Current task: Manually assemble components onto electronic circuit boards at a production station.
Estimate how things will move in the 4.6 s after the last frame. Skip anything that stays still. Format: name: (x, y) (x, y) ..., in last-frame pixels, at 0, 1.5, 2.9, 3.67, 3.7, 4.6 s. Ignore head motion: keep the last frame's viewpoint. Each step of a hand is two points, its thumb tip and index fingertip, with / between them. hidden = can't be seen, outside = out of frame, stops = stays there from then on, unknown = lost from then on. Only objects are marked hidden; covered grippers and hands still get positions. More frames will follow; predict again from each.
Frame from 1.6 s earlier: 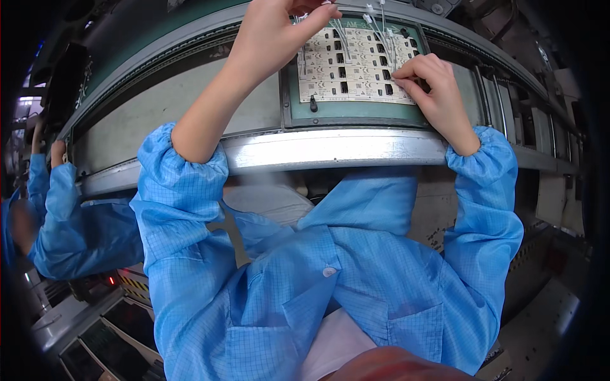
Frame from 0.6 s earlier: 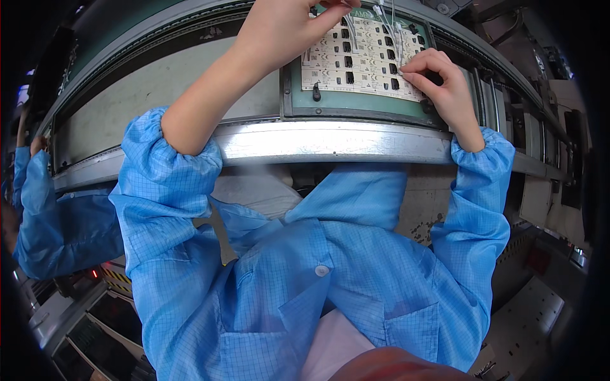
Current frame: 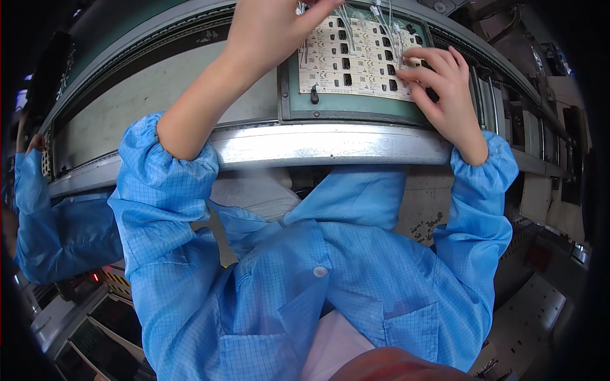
gray wire with white connectors: hidden (355, 26) (353, 36) (348, 41) stops
gray wire with white connectors: hidden hidden hidden (451, 20) (444, 20) (396, 65)
left hand: (331, 5)/outside (348, 60)/(348, 52) (337, 84)/(334, 75) outside outside outside
right hand: (415, 78)/(407, 72) outside (466, 5)/outside (449, 41)/(448, 27) (444, 44)/(442, 31) (407, 93)/(403, 86)

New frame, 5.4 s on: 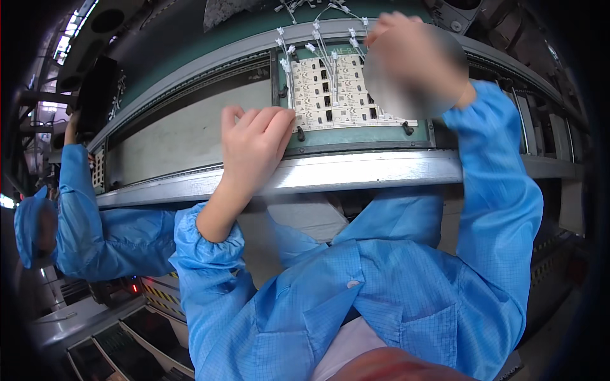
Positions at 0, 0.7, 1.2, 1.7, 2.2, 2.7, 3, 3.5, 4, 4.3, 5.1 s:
gray wire with white connectors: hidden hidden hidden (378, 22) (366, 63) (339, 73) (323, 80) (342, 77) (331, 89) (340, 77) (337, 80)
left hand: (292, 124)/(293, 117) (286, 127)/(288, 122) (286, 131)/(292, 122) (280, 49)/(279, 43) (235, 32)/(235, 32) (203, 57)/(218, 35) (117, 78)/(138, 15) (115, 143)/(144, 21) (92, 208)/(92, 78) (93, 181)/(131, 29) unknown
right hand: (376, 52)/(369, 44) outside outside (416, 21)/(406, 1) (371, 58)/(356, 49) (352, 108)/(340, 87) (349, 114)/(342, 104) (356, 125)/(353, 120) (353, 130)/(351, 124) (358, 114)/(358, 109) (349, 117)/(350, 114)

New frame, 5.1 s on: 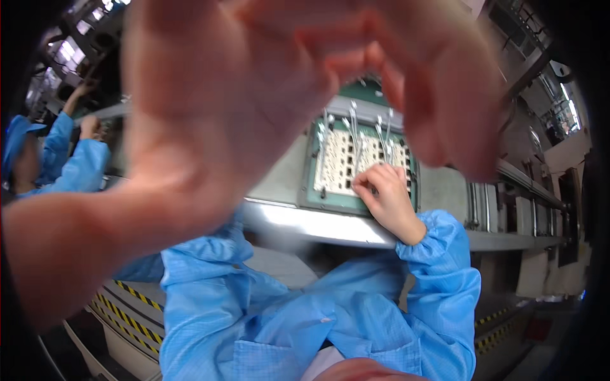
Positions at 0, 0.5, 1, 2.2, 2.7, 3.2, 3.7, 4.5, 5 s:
gray wire with white connectors: (358, 158) (359, 157) hidden (354, 168) (363, 172) stops
left hand: (137, 197)/(444, 32) (327, 117)/(331, 112) (330, 116)/(334, 110) (321, 114)/(322, 109) (370, 131)/(367, 122) (380, 133)/(386, 127) (350, 103)/(349, 95) (362, 124)/(372, 117) (359, 121)/(362, 115)
right hand: (356, 190)/(359, 188) (357, 188)/(359, 185) (365, 182)/(367, 180) (368, 197)/(358, 190) (397, 121)/(384, 110) (406, 133)/(402, 127) (406, 136)/(402, 132) (398, 131)/(392, 125) (398, 131)/(397, 131)

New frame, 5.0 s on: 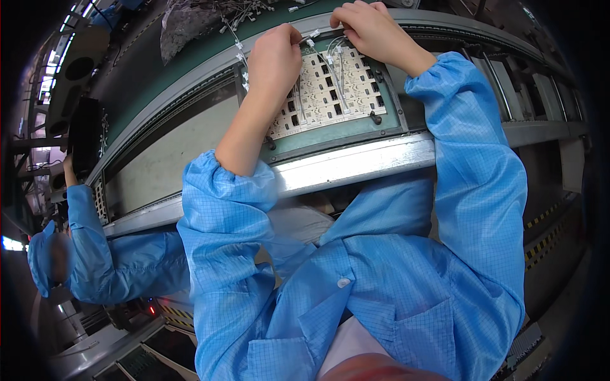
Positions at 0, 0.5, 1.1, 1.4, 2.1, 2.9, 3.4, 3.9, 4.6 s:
left hand: (293, 43)/(295, 35) (290, 46)/(295, 39) (294, 50)/(304, 42) (306, 45)/(309, 44) (278, 35)/(288, 26) (262, 51)/(267, 42) (259, 47)/(262, 30) (243, 58)/(251, 44) (249, 63)/(255, 53)
right hand: (342, 30)/(342, 32) (316, 44)/(320, 29) (341, 33)/(346, 30) (345, 30)/(342, 26) (353, 20)/(340, 19) (323, 43)/(299, 36) (297, 53)/(284, 53) (295, 54)/(286, 55) (293, 49)/(263, 45)

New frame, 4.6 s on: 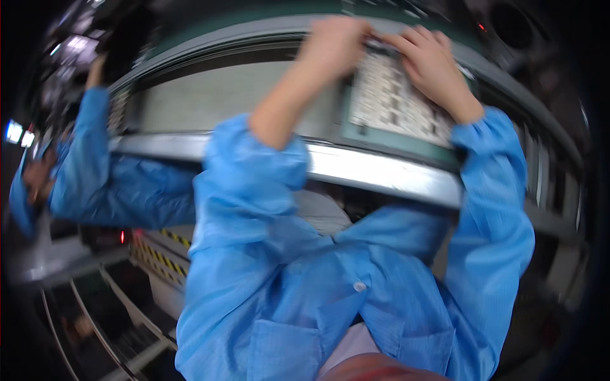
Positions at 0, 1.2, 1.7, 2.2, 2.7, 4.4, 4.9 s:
green carrier with cream circuit board: (404, 100) (404, 100) (404, 100) (404, 100) (404, 100) (448, 107) (508, 162)
green carrier with cream circuit board: (118, 111) (118, 111) (118, 111) (118, 111) (118, 111) (179, 89) (171, 83)
left hand: (357, 43)/(367, 38) (371, 44)/(386, 40) (371, 38)/(381, 35) (341, 5)/(330, 12) (384, 57)/(382, 43) (151, 78)/(152, 74) (148, 71)/(141, 82)
right hand: (406, 56)/(382, 36) (432, 49)/(411, 28) (440, 50)/(420, 35) (449, 47)/(438, 36) (444, 50)/(433, 41) (405, 108)/(398, 56) (487, 162)/(509, 147)

